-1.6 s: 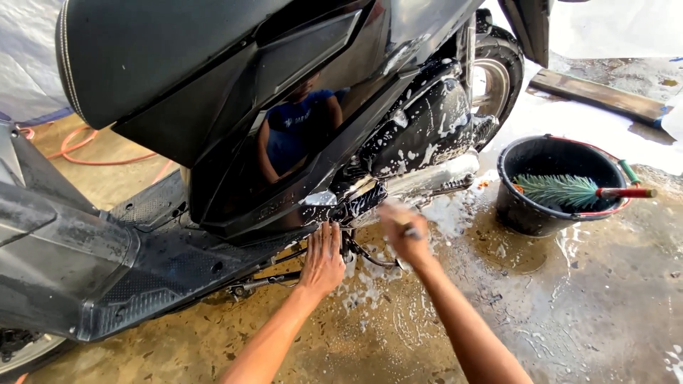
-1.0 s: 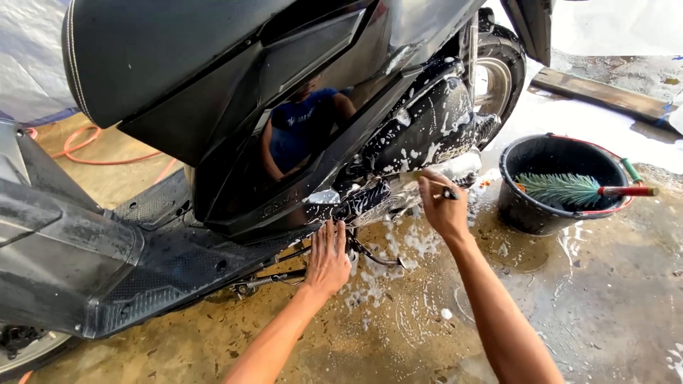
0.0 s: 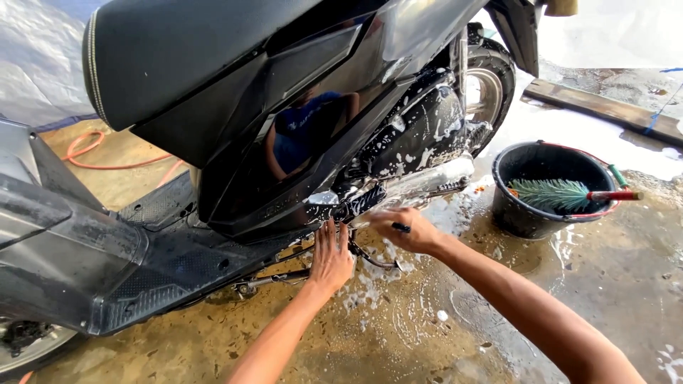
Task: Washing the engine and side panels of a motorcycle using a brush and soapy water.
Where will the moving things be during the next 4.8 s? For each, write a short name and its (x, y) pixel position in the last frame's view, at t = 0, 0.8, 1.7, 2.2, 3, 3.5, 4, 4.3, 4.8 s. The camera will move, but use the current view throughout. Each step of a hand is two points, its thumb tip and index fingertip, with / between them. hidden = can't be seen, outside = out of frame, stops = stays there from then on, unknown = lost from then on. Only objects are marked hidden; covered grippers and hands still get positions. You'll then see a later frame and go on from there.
wooden paintbrush with black handle tip: (384, 222) (412, 196) (427, 192) (414, 200) (367, 196) (353, 219) (354, 221) (353, 215) (351, 223)
left hand: (344, 253)/(343, 221) (346, 255)/(345, 223) (346, 254)/(346, 223) (346, 252)/(350, 221) (312, 230)/(320, 206) (320, 228)/(320, 203) (338, 227)/(324, 198) stops
right hand: (377, 230)/(367, 224) (398, 201)/(391, 194) (420, 193)/(415, 181) (407, 207)/(399, 200) (374, 197)/(372, 197) (344, 227)/(341, 227) (354, 225)/(346, 218) (349, 224)/(347, 219) (339, 228)/(337, 226)

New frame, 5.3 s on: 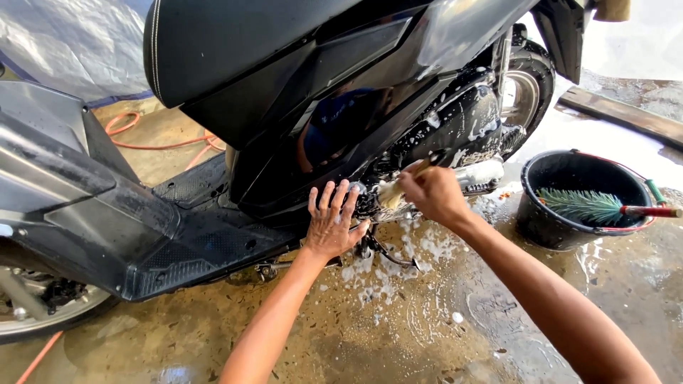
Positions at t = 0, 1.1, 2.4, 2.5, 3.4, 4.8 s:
wooden paintbrush with black handle tip: (406, 181) (396, 194) (575, 178) (576, 188) (542, 222) hidden
black bucket with red handle: (582, 199) (582, 199) (582, 199) (582, 199) (534, 204) (479, 256)
left hand: (369, 219)/(359, 186) (375, 215)/(368, 186) (520, 202)/(532, 175) (530, 202)/(541, 179) (529, 253)/(519, 245) (430, 271)/(422, 263)
right hand: (398, 179)/(404, 193) (387, 195)/(384, 198) (577, 179)/(574, 178) (569, 187)/(580, 182) (539, 219)/(543, 227) (452, 306)/(442, 295)

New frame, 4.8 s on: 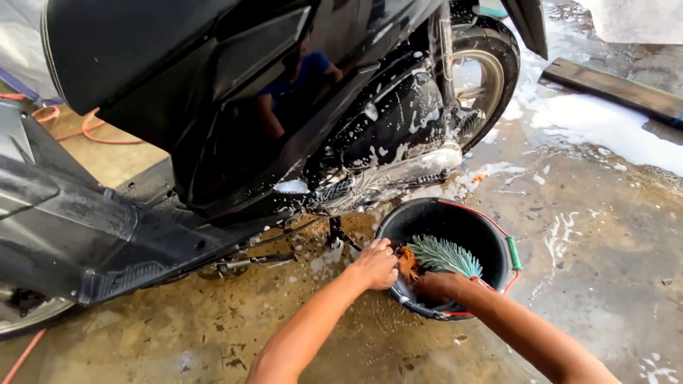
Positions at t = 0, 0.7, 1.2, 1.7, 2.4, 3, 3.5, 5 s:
wooden paintbrush with black handle tip: hidden hidden (419, 210) (387, 193) (358, 212) (388, 193) (386, 193) (358, 224)
left hand: (394, 271)/(389, 262) (384, 270)/(383, 241) (367, 241)/(374, 224) (343, 206)/(337, 176) (335, 205)/(339, 179) (334, 209)/(339, 180) (333, 209)/(334, 183) (328, 216)/(332, 194)
right hand: (428, 303)/(418, 292) (423, 299)/(430, 295) (408, 216)/(405, 209) (373, 196)/(372, 182) (345, 213)/(344, 204) (373, 196)/(373, 184) (369, 194)/(369, 182) (352, 225)/(349, 217)

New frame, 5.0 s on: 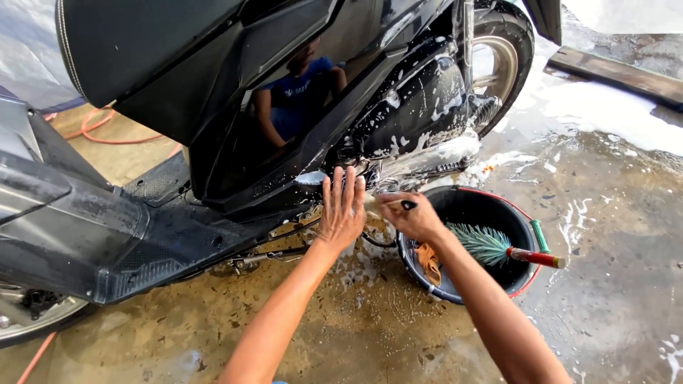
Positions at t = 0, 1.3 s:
left hand: (355, 198)/(362, 174) (409, 247)/(428, 214)
right hand: (383, 205)/(379, 197) (449, 251)/(433, 228)

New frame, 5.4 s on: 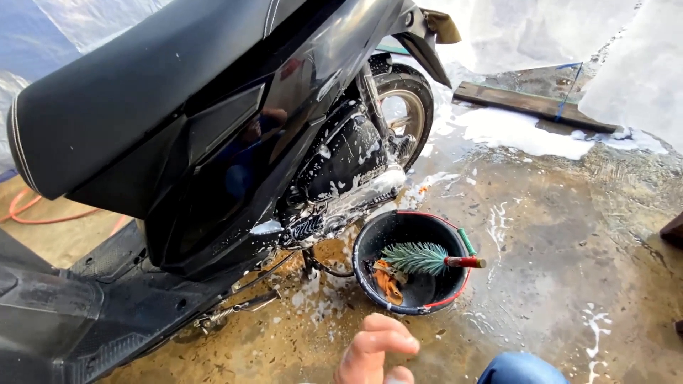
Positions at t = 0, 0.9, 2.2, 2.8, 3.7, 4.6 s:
wooden paintbrush with black handle tip: hidden hidden (407, 229) (357, 196) (356, 199) (358, 224)
left hand: (417, 368)/(406, 346) (378, 244)/(375, 231) (373, 245)/(375, 239) (343, 237)/(345, 230) (321, 231)/(324, 209) (323, 229)/(319, 229)
right hand: outside/(411, 331) (398, 238)/(399, 232) (401, 232)/(398, 232) (351, 194)/(347, 188) (357, 204)/(347, 198) (354, 226)/(348, 224)

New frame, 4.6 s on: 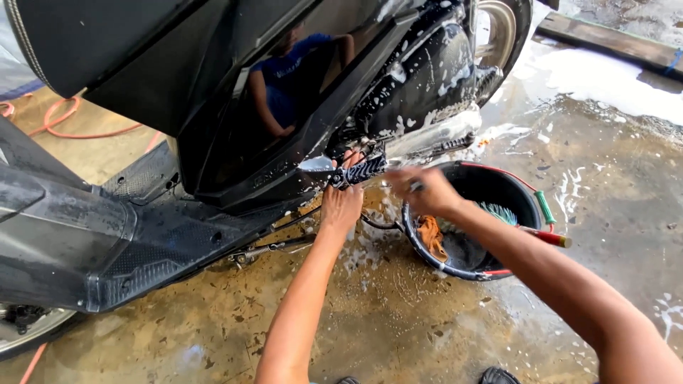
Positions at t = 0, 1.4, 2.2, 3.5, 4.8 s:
wooden paintbrush with black handle tip: (403, 183) (433, 159) (408, 169) (361, 206) (396, 211)
left hand: (359, 184)/(354, 183) (333, 207)/(335, 189) (342, 196)/(326, 186) (334, 206)/(320, 190) (340, 201)/(346, 181)
right hand: (398, 185)/(391, 182) (425, 152)/(419, 158) (397, 163)/(396, 157) (353, 202)/(350, 191) (389, 208)/(385, 195)

